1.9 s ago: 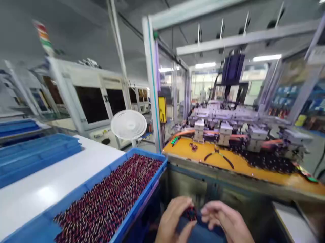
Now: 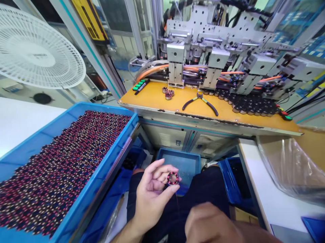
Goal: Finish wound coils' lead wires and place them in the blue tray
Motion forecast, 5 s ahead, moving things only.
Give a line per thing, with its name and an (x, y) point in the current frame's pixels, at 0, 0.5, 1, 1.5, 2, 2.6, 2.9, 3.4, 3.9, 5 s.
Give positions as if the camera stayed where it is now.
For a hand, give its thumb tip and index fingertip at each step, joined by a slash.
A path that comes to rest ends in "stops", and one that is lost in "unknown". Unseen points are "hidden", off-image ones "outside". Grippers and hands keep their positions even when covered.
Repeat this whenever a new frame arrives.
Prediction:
red wire-wound ring coil: (173, 179) (175, 189) (179, 192) (178, 195) (179, 197) (185, 210) (185, 212) (182, 211) (178, 213) (174, 219)
left hand: (176, 183)/(164, 161) (174, 198)/(160, 176) (178, 200)/(168, 174) (183, 205)/(184, 185) (181, 203)/(182, 190) (186, 221)/(188, 202) (187, 225)/(188, 201) (183, 224)/(184, 205) (176, 232)/(180, 201) (166, 239)/(179, 209)
right hand: outside (181, 193)/(187, 196) (189, 190)/(190, 198) (182, 191)/(187, 189) (189, 189)/(196, 191) (192, 210)/(190, 194) (179, 197)/(187, 201) (190, 206)/(191, 214) (185, 208)/(189, 222) (186, 230)/(183, 220)

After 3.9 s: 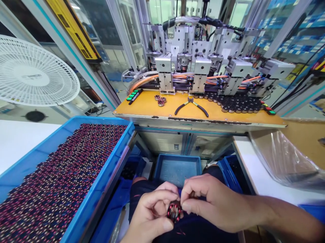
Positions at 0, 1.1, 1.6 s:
red wire-wound ring coil: (175, 211) (169, 217) (172, 215)
left hand: (173, 227)/(175, 199) (163, 235)/(174, 207) (169, 236)/(177, 208)
right hand: (180, 205)/(185, 217) (180, 223)/(178, 216) (183, 221)/(182, 217)

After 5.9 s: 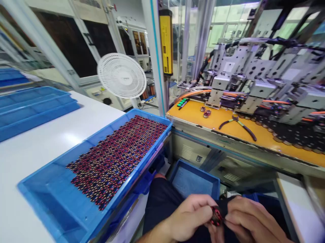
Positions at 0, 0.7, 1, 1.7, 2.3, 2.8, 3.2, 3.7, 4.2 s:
red wire-wound ring coil: (216, 217) (216, 199) (214, 199) (222, 203) (218, 203) (215, 203) (218, 207) (218, 207) hidden
left hand: (211, 210)/(217, 220) (217, 208)/(211, 197) (212, 209)/(207, 202) (226, 215)/(227, 192) (209, 202)/(220, 197) (212, 209)/(220, 201) (214, 212)/(220, 207) (212, 211)/(224, 210) unknown
right hand: (232, 220)/(226, 221) (226, 199)/(226, 211) (221, 207)/(218, 212) (232, 207)/(227, 203) (225, 205)/(226, 208) (239, 241)/(236, 214) (245, 223)/(228, 211) (234, 210)/(228, 212) (221, 121)/(238, 113)

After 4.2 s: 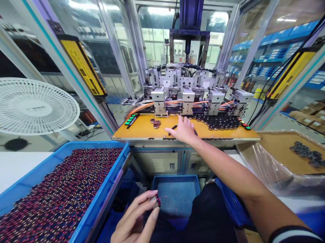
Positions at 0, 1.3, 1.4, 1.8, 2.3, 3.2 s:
red wire-wound ring coil: hidden (159, 201) (158, 202) (158, 202) (157, 207) (157, 212)
black and green cutting pliers: (184, 127) (180, 218) (179, 217) (179, 217) (185, 210) (178, 223)
right hand: (168, 128)/(180, 117) outside/(171, 209) outside/(171, 208) outside/(167, 222) (189, 232)/(175, 210) outside/(168, 223)

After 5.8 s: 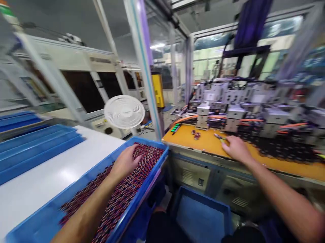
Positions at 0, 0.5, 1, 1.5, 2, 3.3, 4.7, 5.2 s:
red wire-wound ring coil: (197, 136) (194, 137) (194, 195) (194, 208) (200, 219) (212, 236) outside outside
left hand: (141, 156)/(140, 147) (199, 135)/(194, 130) (193, 200)/(185, 181) (200, 213)/(187, 188) (202, 222)/(190, 196) (215, 242)/(214, 228) outside/(213, 240) outside
right hand: (223, 144)/(225, 142) (222, 143)/(225, 140) (223, 172)/(216, 158) outside (205, 220)/(212, 226) (221, 234)/outside outside outside

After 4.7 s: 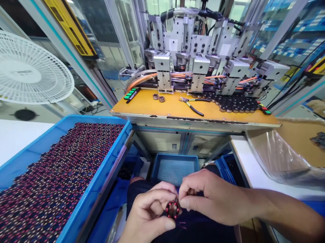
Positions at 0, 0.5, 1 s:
red wire-wound ring coil: (172, 210) (172, 214) (170, 219)
left hand: (176, 226)/(174, 201) (179, 242)/(177, 211) outside/(175, 214)
right hand: (181, 202)/(183, 214) (180, 211)/(184, 224) (182, 222)/(179, 213)

